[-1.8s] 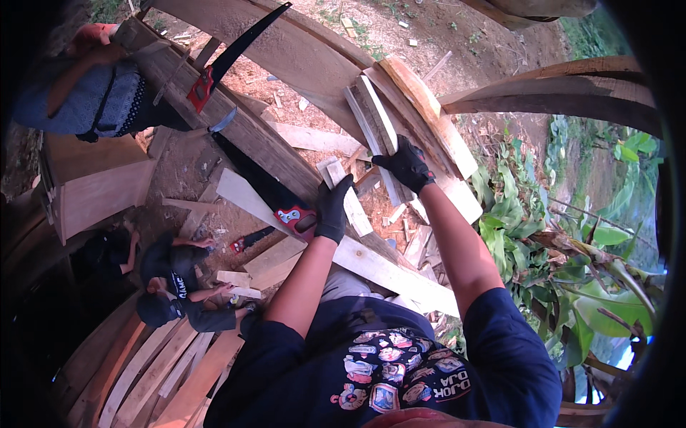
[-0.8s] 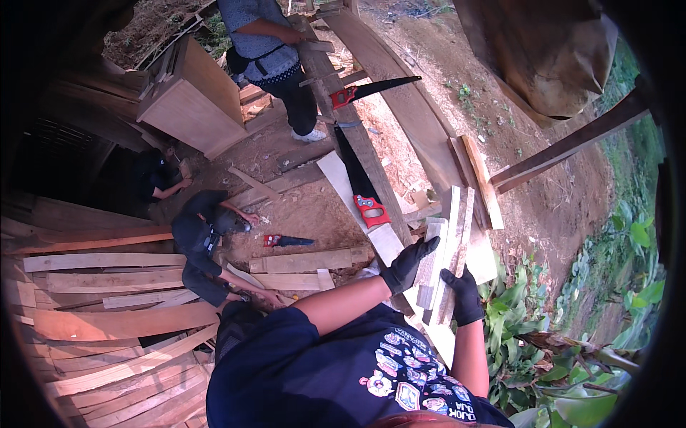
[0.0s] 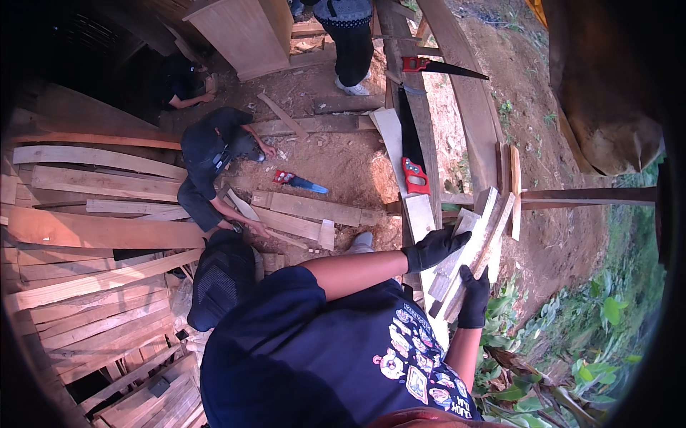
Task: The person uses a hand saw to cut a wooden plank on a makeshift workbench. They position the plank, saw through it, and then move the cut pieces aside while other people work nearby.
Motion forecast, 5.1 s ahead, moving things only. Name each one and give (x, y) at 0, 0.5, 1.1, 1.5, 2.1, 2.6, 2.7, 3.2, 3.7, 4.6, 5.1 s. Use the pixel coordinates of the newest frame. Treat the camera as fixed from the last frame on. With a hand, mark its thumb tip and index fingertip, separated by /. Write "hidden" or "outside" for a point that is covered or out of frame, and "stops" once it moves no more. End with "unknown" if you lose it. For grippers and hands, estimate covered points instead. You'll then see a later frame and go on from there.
bundle of short cut wood pieces: (469, 255) (474, 231) (435, 231) (425, 238) (413, 231) (448, 248) (449, 250) (446, 252) (442, 255) (465, 263) (429, 257)
left hand: (463, 238)/(465, 231) (468, 211)/(461, 216) (439, 233)/(430, 218) (424, 242)/(410, 228) (412, 242)/(402, 222) (448, 257)/(430, 237) (450, 260)/(431, 239) (448, 261)/(425, 238) (441, 262)/(418, 241) (459, 272)/(444, 254) (430, 260)/(415, 239)
right hand: (465, 268)/(478, 257) (466, 247)/(478, 233) (425, 259)/(450, 223) (419, 265)/(433, 233) (431, 239)/(437, 223) (456, 259)/(461, 247) (457, 262)/(462, 248) (458, 260)/(461, 250) (460, 258)/(462, 252) (479, 272)/(478, 262) (440, 262)/(446, 247)

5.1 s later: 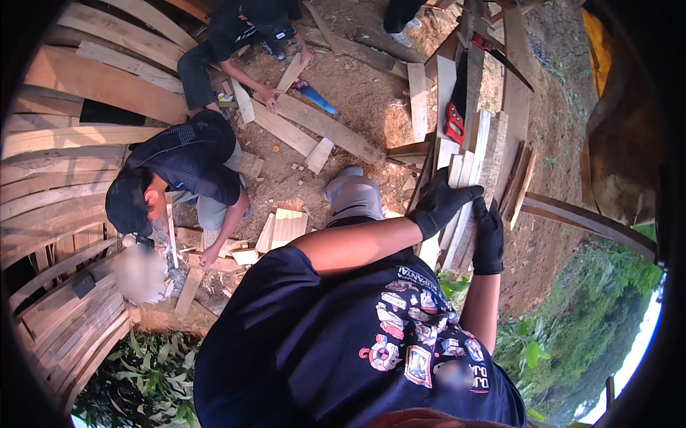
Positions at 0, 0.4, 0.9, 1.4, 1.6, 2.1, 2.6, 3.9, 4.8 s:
bundle of short cut wood pieces: (469, 193) (453, 179) (471, 173) (468, 177) (476, 182) (461, 170) (412, 148) (470, 168) (423, 309)
left hand: (481, 190)/(461, 170) (457, 181)/(453, 163) (474, 177)/(474, 164) (470, 160)/(461, 156) (482, 165)/(467, 160) (474, 170)/(464, 155) (430, 139)/(423, 120) (483, 140)/(476, 143) (480, 234)/(462, 231)
right hand: (481, 200)/(480, 193) (465, 197)/(474, 177) (472, 200)/(484, 173) (480, 197)/(465, 184) (490, 203)/(474, 189) (470, 183)/(468, 165) (414, 173)/(425, 122) (471, 185)/(491, 170) (430, 318)/(424, 310)

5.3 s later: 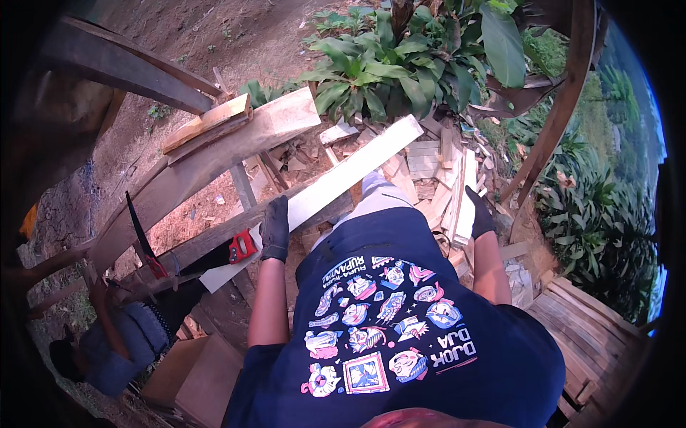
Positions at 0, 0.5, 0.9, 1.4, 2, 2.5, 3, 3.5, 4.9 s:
bundle of short cut wood pieces: (463, 198) (421, 91) (359, 102) (334, 113) (323, 111) (331, 141) hidden hidden (330, 149)
left hand: (285, 202)/(277, 200) (322, 178)/(304, 176) (316, 185)/(314, 189) (317, 189)/(311, 187) (318, 181)/(312, 185) stops
right hand: (468, 189)/(462, 190) (429, 106)/(429, 99) (372, 126)/(376, 123) (339, 134)/(342, 128) (337, 134)/(335, 124) (338, 163)/(335, 150) (374, 139)/(383, 134) (386, 141)/(390, 136) (374, 107)/(376, 105)

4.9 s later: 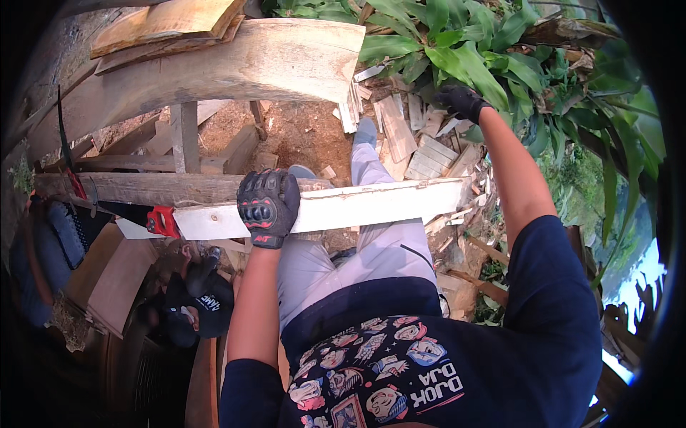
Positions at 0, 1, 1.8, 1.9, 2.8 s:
left hand: (289, 179)/(283, 176) (221, 253)/(223, 244) (264, 283)/(266, 281) (259, 285)/(259, 280) (177, 144)/(154, 124)
right hand: (433, 98)/(437, 92) (435, 263)/(440, 264) (388, 193)/(400, 150) (390, 196)/(400, 157) (404, 256)/(428, 240)

